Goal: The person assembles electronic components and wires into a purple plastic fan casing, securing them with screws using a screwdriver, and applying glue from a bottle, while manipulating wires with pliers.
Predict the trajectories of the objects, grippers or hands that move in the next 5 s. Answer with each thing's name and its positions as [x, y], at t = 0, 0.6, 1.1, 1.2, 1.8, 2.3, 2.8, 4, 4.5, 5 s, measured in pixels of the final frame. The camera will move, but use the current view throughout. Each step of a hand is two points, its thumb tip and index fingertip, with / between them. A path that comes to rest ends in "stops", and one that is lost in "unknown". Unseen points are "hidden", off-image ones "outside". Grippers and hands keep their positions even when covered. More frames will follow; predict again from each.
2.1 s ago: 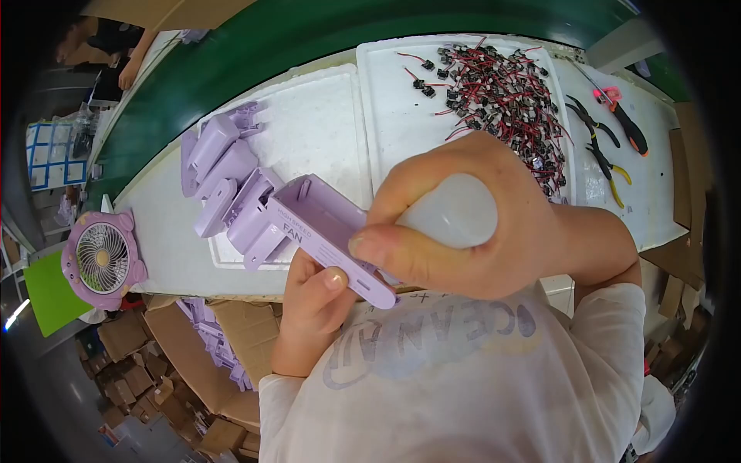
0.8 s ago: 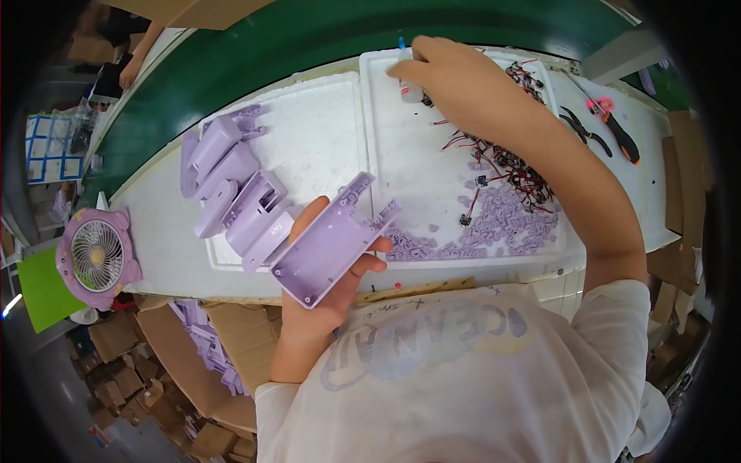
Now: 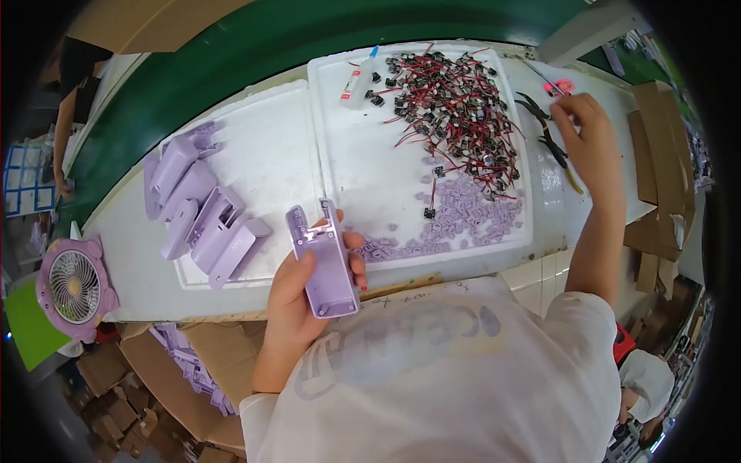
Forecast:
purple fan casing: [325, 264] [321, 277] [308, 274] [305, 279] [241, 271] [244, 271] [241, 260] [192, 295] [329, 261] [346, 259]
black and orange screwdriver: [564, 102] [565, 92] [428, 255] [424, 263] [378, 262] [376, 258] [365, 251] [475, 136] [448, 136] [448, 136]
left hand: [299, 249]/[335, 216] [297, 251]/[345, 245] [292, 259]/[332, 241] [303, 271]/[329, 250] [264, 266]/[277, 246] [257, 260]/[261, 254] [243, 250]/[255, 233] [150, 286]/[201, 247] [275, 258]/[338, 220] [336, 280]/[345, 216]
right hand: [555, 115]/[556, 111] [572, 120]/[567, 113] [484, 262]/[461, 230] [477, 271]/[456, 237] [437, 272]/[411, 241] [436, 273]/[408, 242] [414, 271]/[394, 241] [498, 178]/[488, 150] [433, 201]/[429, 192] [386, 215]/[383, 203]

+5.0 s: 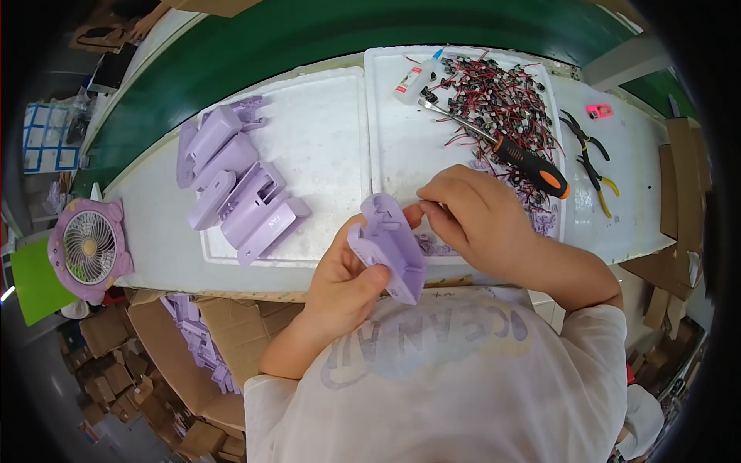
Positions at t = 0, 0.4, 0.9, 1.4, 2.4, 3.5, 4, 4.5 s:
purple fan casing: [390, 249] [386, 252] [397, 261] [398, 263] [445, 234] [399, 269] [394, 273] [398, 281]
black-handled long-nose pliers: [582, 138] [582, 138] [582, 138] [582, 138] [582, 138] [482, 236] [450, 241] [467, 273]
small purple plastic button: [420, 204] [421, 214] [397, 239] hidden hidden hidden hidden hidden
left hand: [381, 268]/[391, 206] [379, 280]/[388, 207] [427, 303]/[396, 226] [425, 299]/[394, 225] [447, 271]/[435, 200] [407, 320]/[374, 220] [409, 321]/[363, 231] [391, 318]/[378, 316]
right hand: [432, 211]/[432, 199] [433, 221]/[431, 208] [410, 255]/[421, 239] [406, 253]/[417, 232] [449, 216]/[446, 191] [517, 270]/[517, 252] [493, 274]/[486, 253] [495, 272]/[474, 233]

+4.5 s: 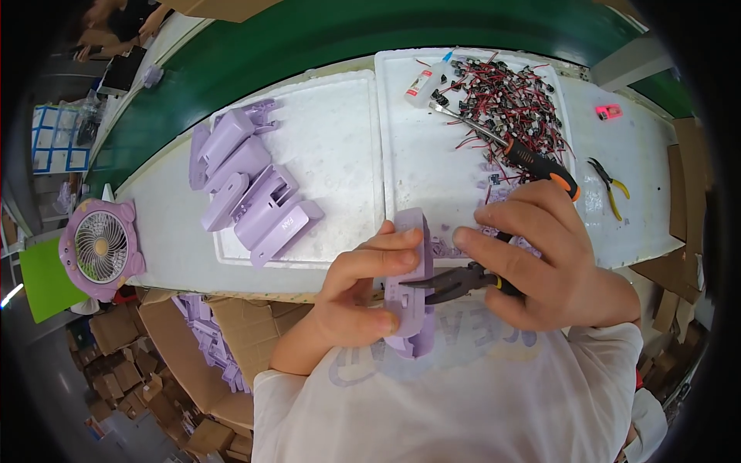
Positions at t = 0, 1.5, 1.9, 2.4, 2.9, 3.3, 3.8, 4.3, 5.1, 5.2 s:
purple fan casing: [409, 284] [413, 291] [412, 287] [411, 283] [414, 279] [412, 281] [410, 281] [407, 282] [371, 251] [371, 251]
black-handled long-nose pliers: [477, 275] [476, 254] [474, 252] [472, 245] [473, 255] [474, 281] [471, 281] [471, 277] [533, 109] [537, 115]
left hand: [402, 320]/[389, 318] [419, 307]/[395, 248] [417, 303]/[395, 244] [430, 304]/[388, 240] [426, 303]/[382, 250] [407, 321]/[382, 301] [407, 317]/[376, 307] [418, 316]/[365, 289] [343, 243]/[371, 208] [343, 240]/[371, 208]
right hand: [505, 275]/[483, 237] [513, 265]/[473, 220] [508, 255]/[475, 225] [510, 254]/[466, 208] [505, 265]/[466, 222] [505, 281]/[481, 238] [507, 277]/[475, 233] [504, 273]/[473, 234] [502, 183]/[504, 175] [496, 195]/[496, 185]

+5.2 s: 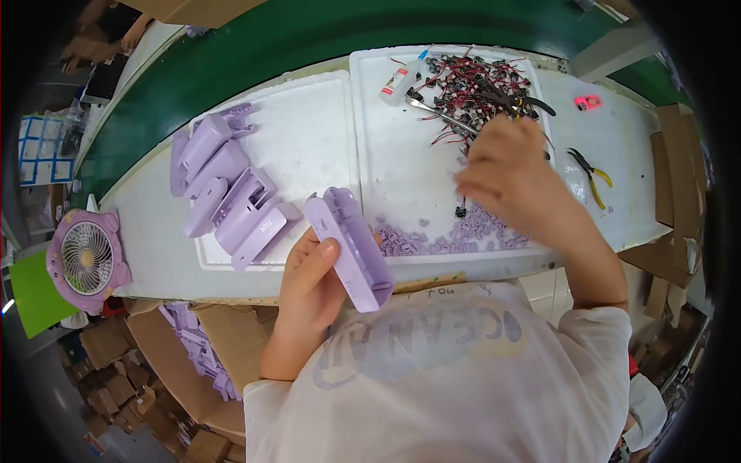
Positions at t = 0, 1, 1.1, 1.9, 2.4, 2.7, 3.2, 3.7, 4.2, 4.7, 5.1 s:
purple fan casing: [351, 250] [377, 253] [383, 255] [341, 294] [331, 268] [329, 262] [321, 253] [340, 243] [297, 228] [450, 3] [535, 20]
small component with red and black wires: [461, 212] [417, 206] [390, 215] [369, 207] [356, 203] [352, 204] [343, 201] [338, 197] [332, 186] hidden hidden
left hand: [321, 240]/[350, 207] [339, 223]/[392, 217] [338, 221]/[399, 221] [355, 213]/[399, 201] [336, 206]/[386, 189] [328, 205]/[382, 191] [316, 203]/[371, 185] [310, 204]/[365, 185] [302, 200]/[356, 184] [196, 205]/[175, 186] [182, 173]/[156, 153]
right hand: [476, 190]/[475, 180] [435, 215]/[435, 206] [414, 216]/[410, 208] [394, 214]/[390, 198] [378, 203]/[365, 189] [373, 204]/[362, 193] [369, 195]/[353, 179] [362, 198]/[345, 186] [383, 280]/[372, 260] [472, 34]/[469, 22] [511, 81]/[505, 62]

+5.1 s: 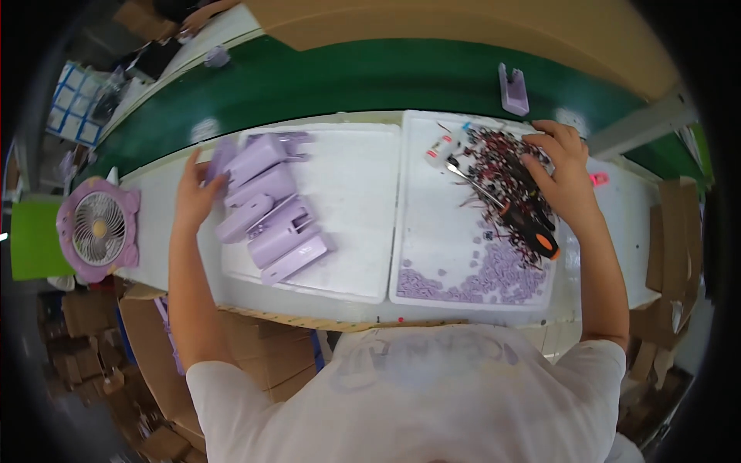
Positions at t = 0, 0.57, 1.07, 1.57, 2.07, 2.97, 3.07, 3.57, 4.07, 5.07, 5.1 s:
purple fan casing: [220, 162] [347, 271] [393, 276] [386, 282] [371, 273] [360, 281] [360, 284] [364, 295] [336, 292] stops
black and orange screwdriver: [505, 210] [505, 210] [505, 210] [505, 210] [504, 209] [471, 287] [470, 289] [457, 304] [438, 306] [433, 314] [433, 311]
left hand: [220, 176]/[198, 149] [370, 301]/[373, 258] [374, 276]/[396, 246] [369, 281]/[390, 246] [339, 243]/[385, 229] [360, 268]/[382, 256] [371, 274]/[379, 257] [384, 297]/[375, 283] [353, 294]/[350, 278] [351, 302]/[343, 286] [353, 300]/[344, 284]
right hand: [533, 158]/[532, 141] [456, 283]/[450, 274] [451, 276]/[455, 265] [449, 263]/[453, 254] [526, 235]/[534, 213] [503, 310]/[505, 280] [503, 309]/[504, 280] [475, 330]/[467, 286] [475, 332]/[454, 291] [465, 335]/[446, 300] [465, 333]/[446, 297]

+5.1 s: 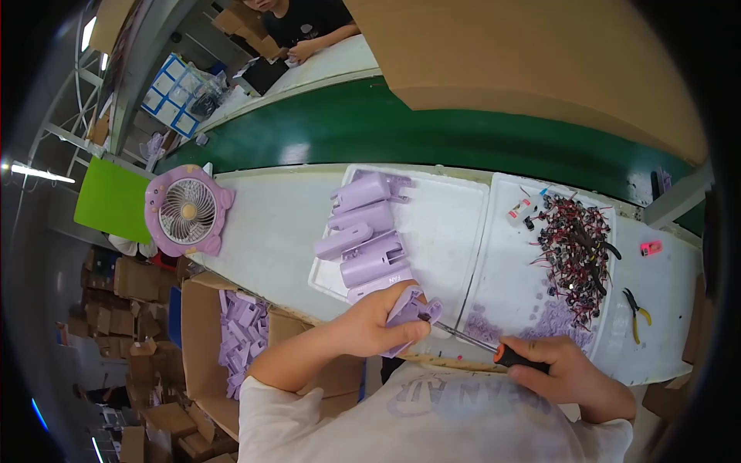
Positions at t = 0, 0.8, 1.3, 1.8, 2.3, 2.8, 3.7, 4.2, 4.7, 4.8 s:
purple fan casing: [411, 317] [408, 303] [407, 310] [402, 303] [416, 322] [435, 314] [441, 319] [456, 324] [462, 328] [465, 326]
black and orange screwdriver: [492, 351] [490, 336] [492, 344] [488, 337] [513, 344] [634, 270] [612, 265] stops
left hand: [426, 331]/[420, 316] [425, 301]/[421, 287] [423, 319]/[418, 304] [419, 305]/[415, 288] [427, 321]/[425, 304] [408, 282]/[457, 286] [420, 327]/[450, 287] [456, 350]/[462, 290] [459, 357]/[465, 298] [463, 359]/[468, 299]
right hand: [513, 377]/[504, 343] [505, 370]/[499, 329] [510, 374]/[498, 339] [502, 371]/[494, 331] [531, 374]/[517, 338] [634, 295]/[640, 271] [490, 323]/[488, 312] [491, 312]/[495, 300] stops

